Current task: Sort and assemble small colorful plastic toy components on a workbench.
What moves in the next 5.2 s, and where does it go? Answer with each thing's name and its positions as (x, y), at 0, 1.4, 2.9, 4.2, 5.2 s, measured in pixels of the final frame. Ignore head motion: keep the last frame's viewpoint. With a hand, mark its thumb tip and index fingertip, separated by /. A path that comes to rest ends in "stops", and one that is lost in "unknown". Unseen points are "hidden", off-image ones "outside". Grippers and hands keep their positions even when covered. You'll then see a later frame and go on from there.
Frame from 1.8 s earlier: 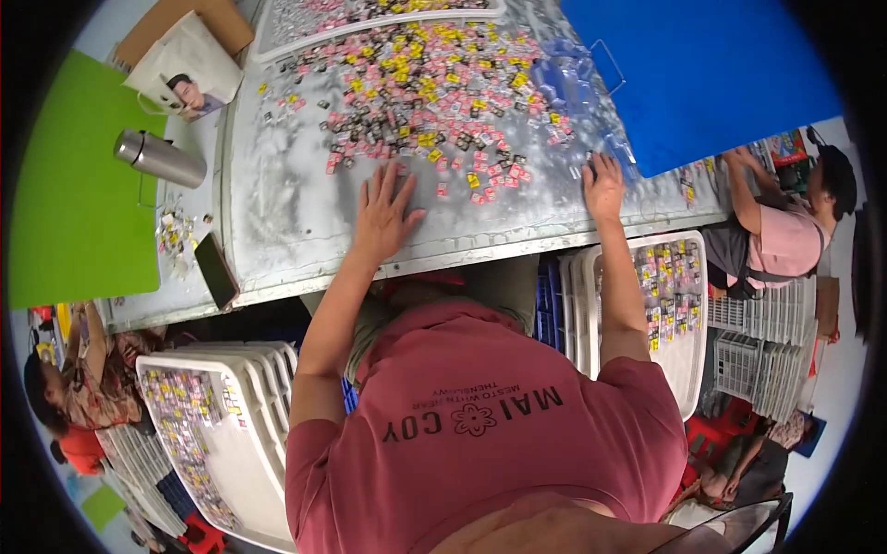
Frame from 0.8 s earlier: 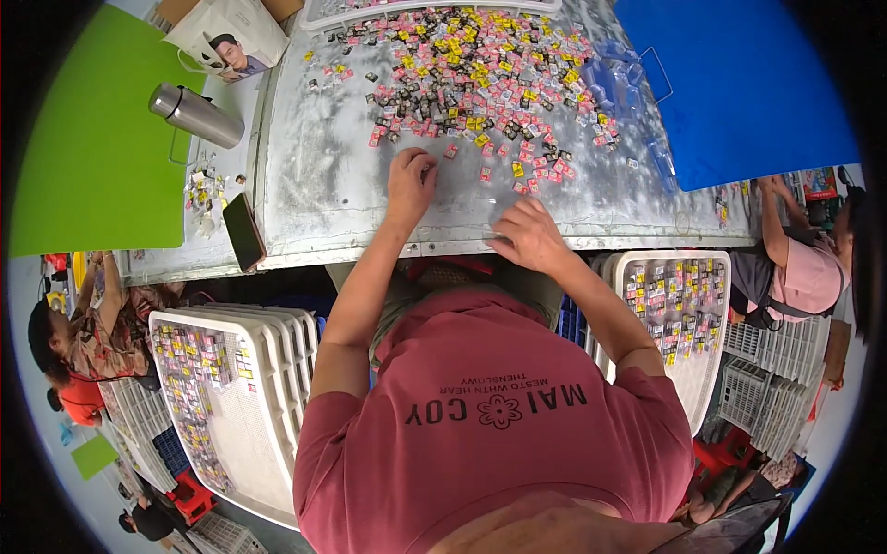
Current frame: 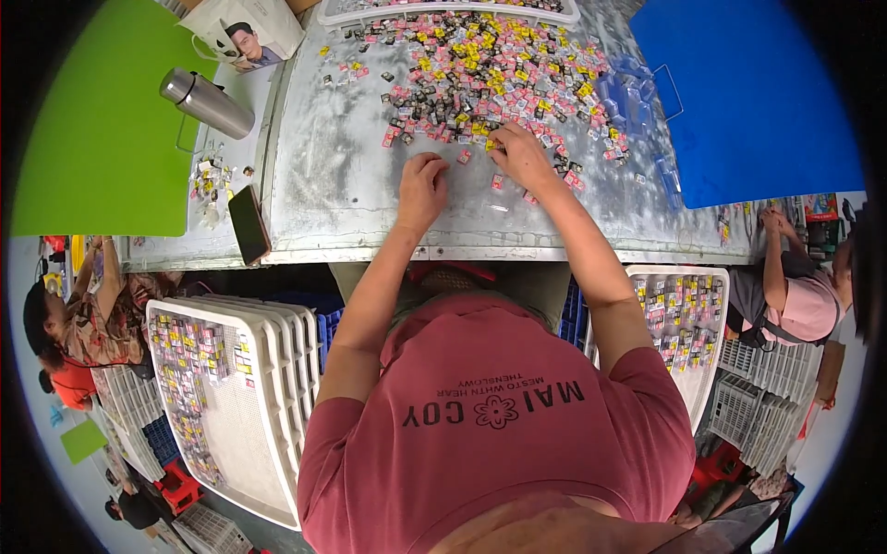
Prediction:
left hand: (438, 176)/(444, 164) (457, 176)/(453, 155) (480, 222)/(481, 209) (397, 184)/(394, 166) (410, 182)/(403, 168)
right hand: (492, 154)/(492, 139) (462, 155)/(463, 137) (502, 226)/(506, 221) (416, 178)/(409, 166) (411, 142)/(411, 138)

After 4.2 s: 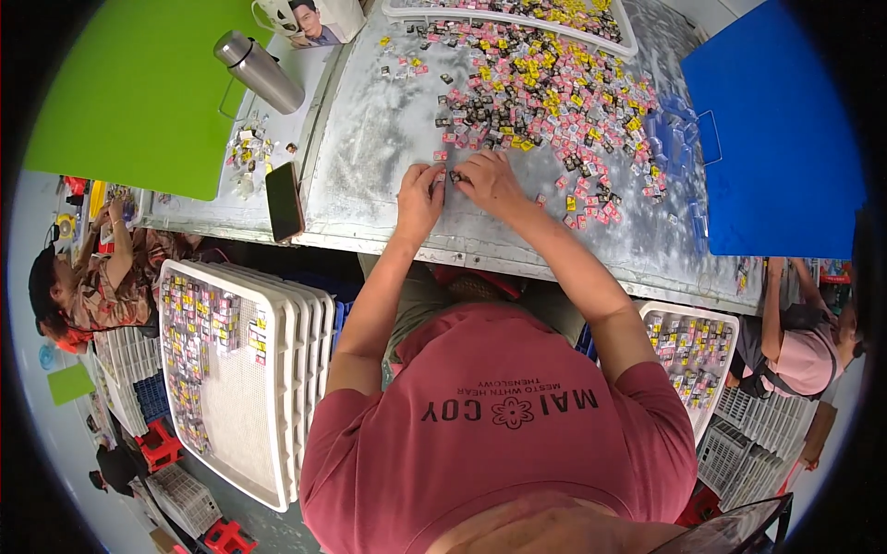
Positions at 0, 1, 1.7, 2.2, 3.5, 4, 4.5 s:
left hand: (440, 186)/(441, 168) (454, 187)/(449, 171) (454, 187)/(450, 172) (463, 188)/(466, 172) (460, 189)/(460, 172) (462, 189)/(461, 171) (449, 193)/(459, 165)
right hand: (461, 184)/(456, 171) (460, 147)/(461, 144) (468, 169)/(469, 164) (503, 146)/(498, 140) (481, 166)/(479, 158) (483, 173)/(489, 167) (497, 196)/(494, 184)

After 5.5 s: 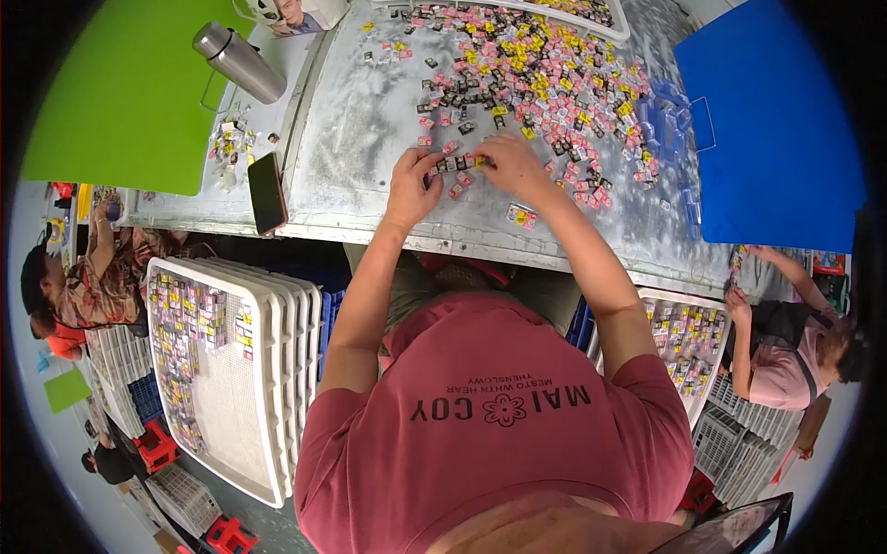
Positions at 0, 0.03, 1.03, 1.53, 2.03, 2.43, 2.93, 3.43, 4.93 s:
row of black, pink and yellow tiles: (456, 163) (457, 164) (461, 162) (459, 162) (457, 163) (459, 161) (458, 160) (516, 213) (519, 229)
left hand: (436, 178)/(441, 157) (436, 178)/(441, 157) (444, 182)/(443, 164) (439, 178)/(435, 157) (438, 179)/(434, 158) (441, 173)/(439, 154) (442, 172)/(441, 154) (494, 218)/(499, 201) (499, 263)/(507, 221)
right hand: (490, 163)/(481, 150) (488, 165)/(480, 152) (495, 148)/(485, 135) (513, 161)/(505, 148) (518, 158)/(508, 145) (489, 167)/(476, 145) (477, 164)/(468, 148) (534, 220)/(532, 206) (532, 248)/(537, 230)

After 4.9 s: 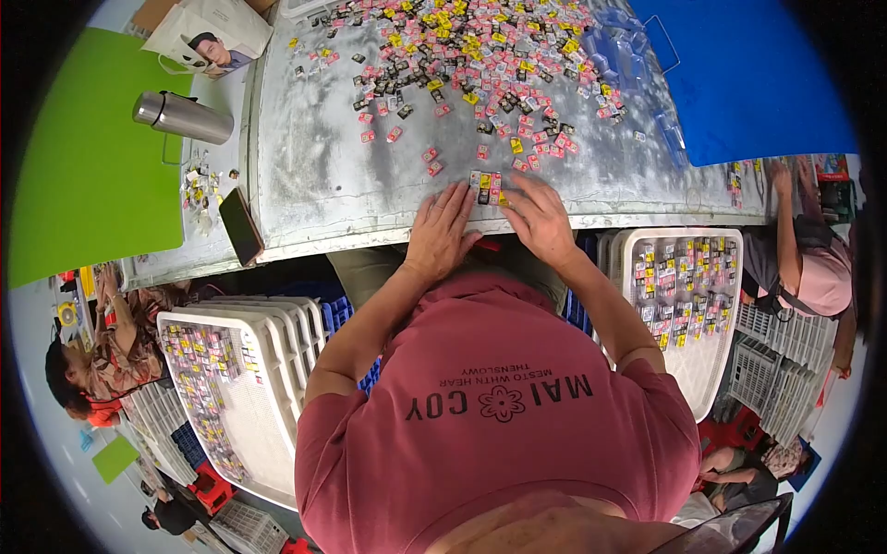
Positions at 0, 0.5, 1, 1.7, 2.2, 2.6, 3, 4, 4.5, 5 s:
clear plastic tile case: (486, 187) (484, 184) (483, 186) (481, 187) (482, 185) (481, 185) (482, 184) (502, 204) (373, 170) (295, 163)
clear plastic tile case: hidden hidden hidden hidden hidden hidden (674, 145) (675, 145) (612, 149) (462, 164)
left hand: (476, 236)/(472, 192) (481, 231)/(472, 187) (475, 206)/(473, 182) (475, 210)/(470, 182) (474, 214)/(474, 194) (467, 207)/(469, 195) (467, 227)/(469, 198) (489, 221)/(503, 189) (373, 187)/(362, 157) (343, 159)/(334, 137)
right hand: (505, 213)/(504, 194) (489, 231)/(483, 195) (488, 231)/(483, 199) (489, 232)/(483, 199) (487, 230)/(483, 197) (487, 230)/(482, 197) (487, 240)/(480, 196) (672, 151)/(673, 153) (605, 163)/(608, 163) (459, 176)/(460, 161)

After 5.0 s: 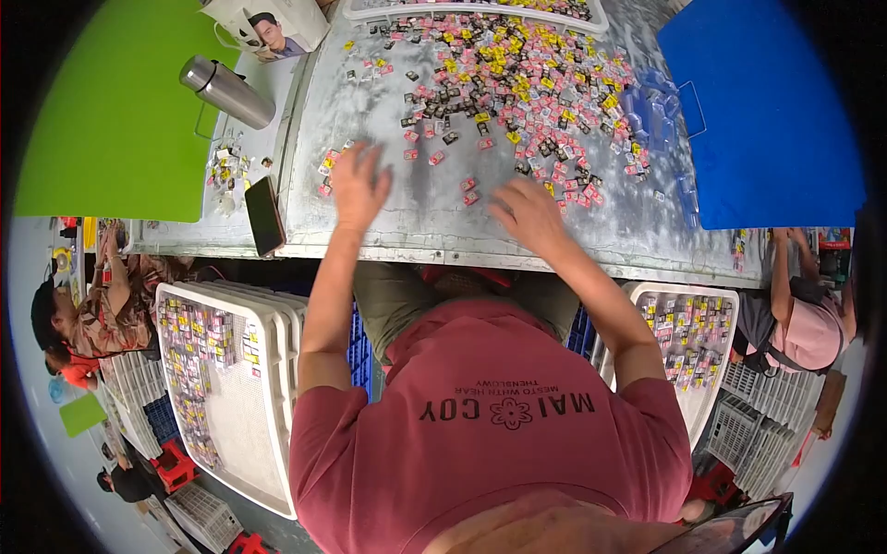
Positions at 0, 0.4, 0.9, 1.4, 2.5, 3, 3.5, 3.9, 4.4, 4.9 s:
clear plastic tile case: (499, 198) hidden hidden hidden hidden (519, 224) stops
short row of pink, white and black tiles: hidden (442, 131) (446, 129) (435, 129) (516, 211) (518, 220) stops
left hand: (381, 170)/(377, 147) (429, 139)/(435, 124) (438, 140)/(441, 120) (430, 135)/(431, 120) (500, 218)/(510, 202) (500, 227)/(509, 217) (466, 184)/(480, 171) (504, 179)/(509, 163) (505, 184)/(504, 161) (501, 175)/(500, 158)
right hand: (491, 208)/(494, 194) (453, 130)/(447, 122) (456, 133)/(454, 127) (444, 130)/(442, 114) (521, 220)/(522, 206) (525, 234)/(527, 225) (526, 180)/(518, 165) (522, 179)/(518, 162) (523, 161)/(521, 155) (522, 159)/(517, 143)

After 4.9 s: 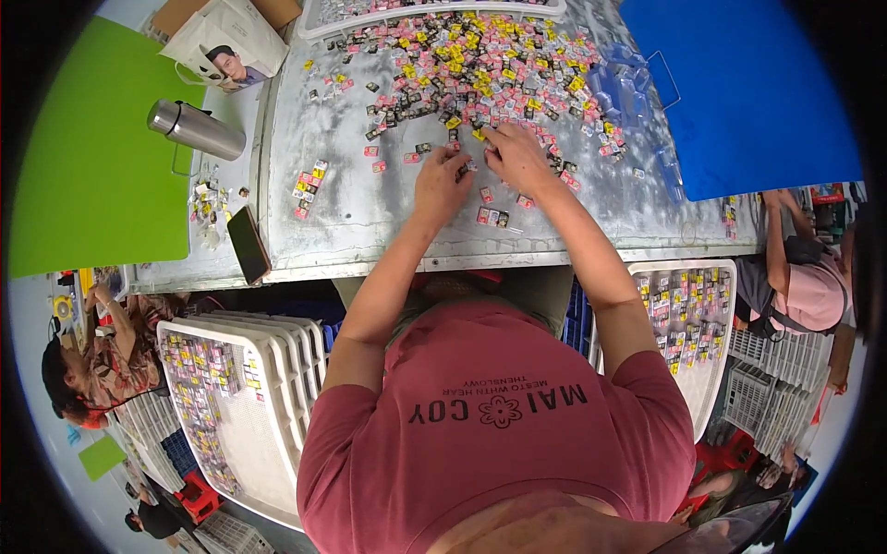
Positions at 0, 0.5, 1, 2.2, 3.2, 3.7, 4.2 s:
left hand: (471, 175)/(468, 158) (465, 170)/(458, 153) (460, 177)/(460, 158) (456, 181)/(457, 159) stops
right hand: (490, 155)/(483, 140) (495, 161)/(485, 145) (479, 145)/(472, 134) (496, 160)/(494, 149) (501, 154)/(497, 141) (528, 139)/(527, 134) (523, 174)/(518, 164)

